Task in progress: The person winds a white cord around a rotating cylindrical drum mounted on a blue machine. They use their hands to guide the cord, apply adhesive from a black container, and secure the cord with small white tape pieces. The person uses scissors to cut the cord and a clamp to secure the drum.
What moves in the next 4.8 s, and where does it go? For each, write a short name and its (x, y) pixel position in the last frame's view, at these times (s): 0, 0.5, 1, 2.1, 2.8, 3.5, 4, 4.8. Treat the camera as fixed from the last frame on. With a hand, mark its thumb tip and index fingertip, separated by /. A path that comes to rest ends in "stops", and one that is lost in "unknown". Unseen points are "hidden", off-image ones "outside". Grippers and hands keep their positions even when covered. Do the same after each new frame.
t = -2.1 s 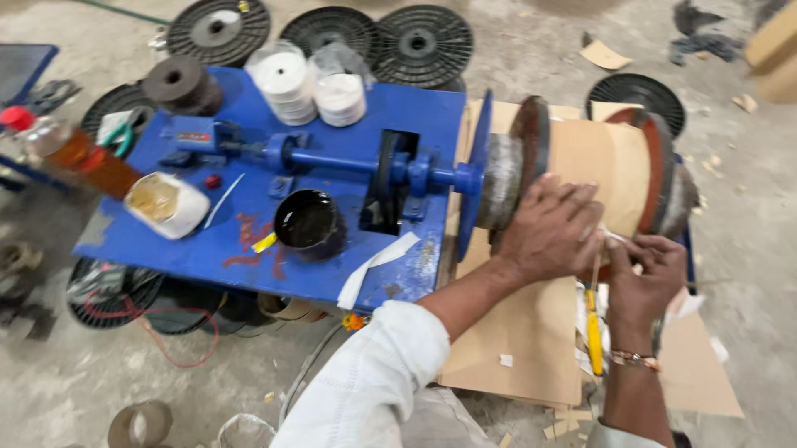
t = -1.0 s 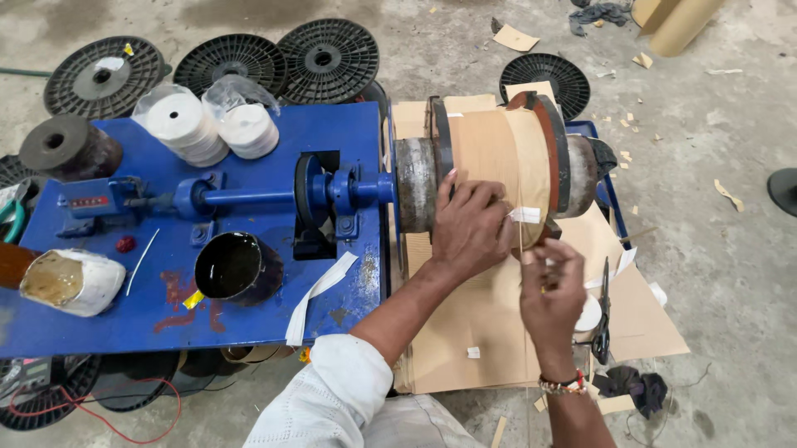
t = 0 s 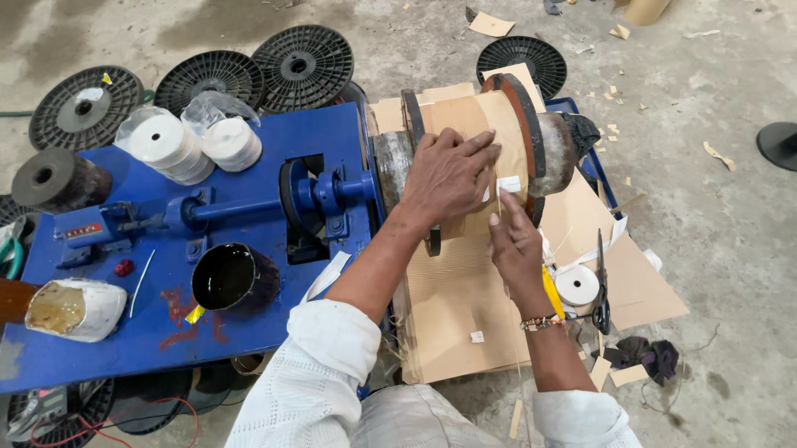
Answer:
paper-wrapped winding drum: (473, 156) (486, 137) (484, 128) (484, 111) (489, 105) (488, 100) (493, 100) (497, 102)
thin pale cord: (501, 214) (520, 201) (518, 198) (515, 177) (521, 170) (524, 163) (526, 163) (525, 191)
left hand: (488, 172)/(495, 150) (517, 172)/(508, 134) (489, 151)/(510, 135) (501, 157)/(483, 162) (490, 150)/(510, 131) (497, 140)/(498, 135) (502, 148)/(506, 142) (516, 100)/(520, 88)
right hand: (490, 219)/(498, 189) (520, 225)/(508, 210) (509, 225)/(511, 206) (507, 205)/(508, 186) (509, 198)/(510, 181) (511, 193)/(514, 177) (509, 197)/(511, 179) (515, 250)/(514, 234)

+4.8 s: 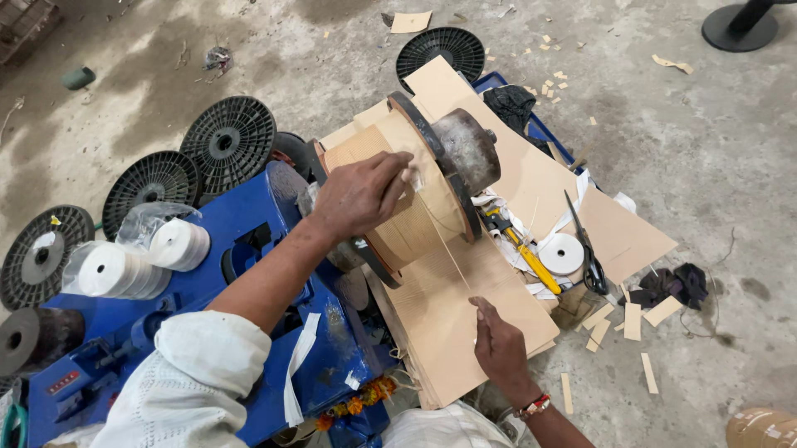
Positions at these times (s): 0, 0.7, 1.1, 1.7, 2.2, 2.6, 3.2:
paper-wrapped winding drum: (390, 184) (391, 191) (391, 187) (401, 197) (411, 186) stops
thin pale cord: (453, 264) (456, 258) (456, 258) (459, 283) (485, 276) stops
black-handled scissors: (588, 253) (588, 253) (588, 253) (588, 253) (606, 247) (644, 280) (561, 356)
left hand: (406, 178)/(408, 161) (401, 190)/(407, 169) (400, 188)/(405, 170) (417, 255)/(431, 216) (430, 227)/(442, 191) (438, 223)/(447, 189) (440, 230)/(449, 198)
right hand: (477, 308)/(471, 291) (460, 276)/(455, 261) (459, 273)/(454, 261) (475, 295)/(456, 291) (585, 271)/(614, 242) (640, 322)/(631, 291) (588, 396)/(560, 353)

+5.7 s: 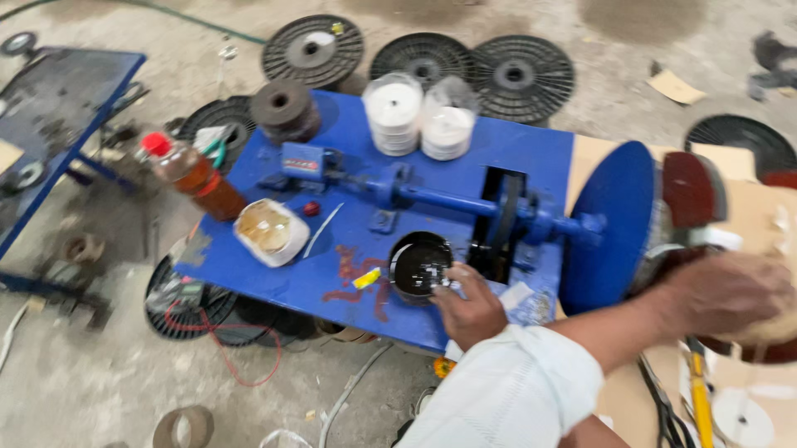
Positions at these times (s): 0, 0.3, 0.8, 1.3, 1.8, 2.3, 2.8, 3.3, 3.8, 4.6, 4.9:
thin pale cord: (743, 385) (743, 385) (714, 432) (731, 431) (740, 423) (732, 417) (741, 403) hidden hidden (784, 393) outside
right hand: (435, 307)/(437, 293) (503, 417)/(505, 404) outside outside outside outside outside outside outside outside/(794, 433) outside

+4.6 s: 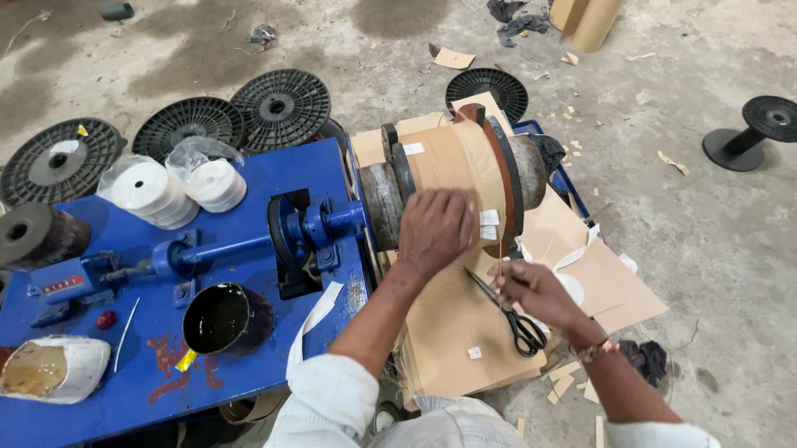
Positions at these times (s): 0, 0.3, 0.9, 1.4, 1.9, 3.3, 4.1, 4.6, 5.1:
paper-wrapped winding drum: (451, 183) (445, 183) (451, 180) (448, 180) (448, 181) (449, 188) (454, 185) (455, 188) (432, 183)
thin pale cord: (501, 249) (509, 101) (497, 93) (498, 94) (492, 110) (487, 287) (489, 247) (487, 241) (481, 242)
left hand: (467, 206)/(461, 197) (457, 192)/(451, 185) (456, 195)/(451, 185) (455, 196)/(450, 184) (455, 196)/(449, 185) (466, 136)/(464, 118) (458, 144)/(460, 136) (457, 127)/(456, 123) (462, 193)/(472, 166)
right hand: (498, 275)/(489, 273) (515, 156)/(506, 154) (492, 134)/(486, 134) (493, 129)/(486, 130) (486, 162)/(483, 159) (483, 330)/(481, 325) (490, 258)/(488, 255) (484, 249)/(483, 246) (479, 256)/(476, 253)

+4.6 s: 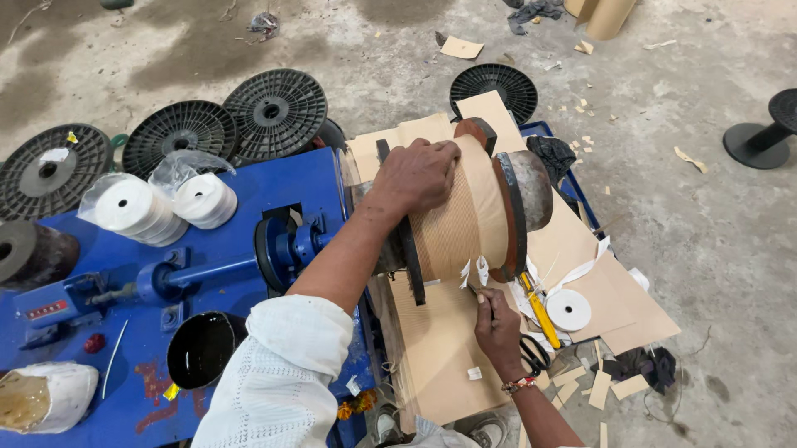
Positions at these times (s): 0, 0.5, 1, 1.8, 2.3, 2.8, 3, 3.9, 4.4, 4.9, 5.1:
paper-wrapped winding drum: (455, 209) (438, 214) (439, 214) (476, 207) (456, 214) (447, 222) stops
thin pale cord: (483, 286) (477, 290) (469, 303) (522, 332) stops
black-handled scissors: (529, 348) (529, 348) (529, 348) (529, 348) (529, 348) (529, 348) (529, 348) (531, 354) (516, 395) (515, 400) (512, 406)
thin white sleeve tube: hidden hidden hidden hidden (586, 295) (489, 363) (495, 363) (464, 376) (462, 382) (462, 392) (458, 402)
left hand: (450, 167)/(450, 159) (453, 246)/(465, 216) (441, 191)/(447, 184) (489, 182)/(489, 168) (466, 183)/(469, 160) (475, 388)/(474, 375) (490, 379)/(491, 386) (474, 353)/(486, 356) (481, 359)/(484, 363) (485, 368)/(489, 372) (483, 371)/(486, 376)
right hand: (481, 292)/(480, 289) (474, 303)/(471, 298) (476, 357)/(468, 356) (573, 259)/(594, 249) (572, 283)/(579, 276) (496, 357)/(493, 351) (510, 356)/(502, 345) (552, 396)/(546, 366) (534, 441)/(532, 411) (531, 446)/(527, 412) outside/(524, 418)

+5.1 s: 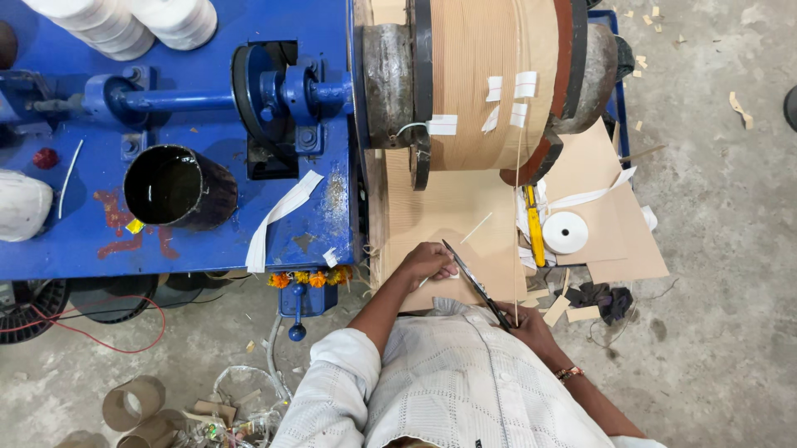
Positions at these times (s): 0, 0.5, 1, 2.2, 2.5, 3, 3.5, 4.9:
thin pale cord: (517, 236) (517, 236) (517, 236) (493, 239) (484, 232) (481, 239) (481, 250) (479, 234)
black-handled scissors: (479, 289) (479, 247) (441, 247) stops
thin white sleeve tube: (431, 275) (445, 268) (465, 281) (455, 318) (423, 323) (448, 345) (470, 358) (491, 346)
left hand: (461, 253)/(463, 258) (451, 270)/(450, 266) (455, 266)/(461, 262) (448, 310)/(451, 305) (413, 310)/(420, 305) (443, 347)/(445, 348) (463, 353)/(468, 350) (488, 326)/(498, 332)
right hand: (485, 324)/(487, 301) (466, 284)/(488, 246) (515, 264)/(521, 250) (463, 331)/(463, 321) (431, 345)/(435, 329) (452, 361)/(455, 347) (468, 369)/(474, 360) (489, 362)/(490, 358)

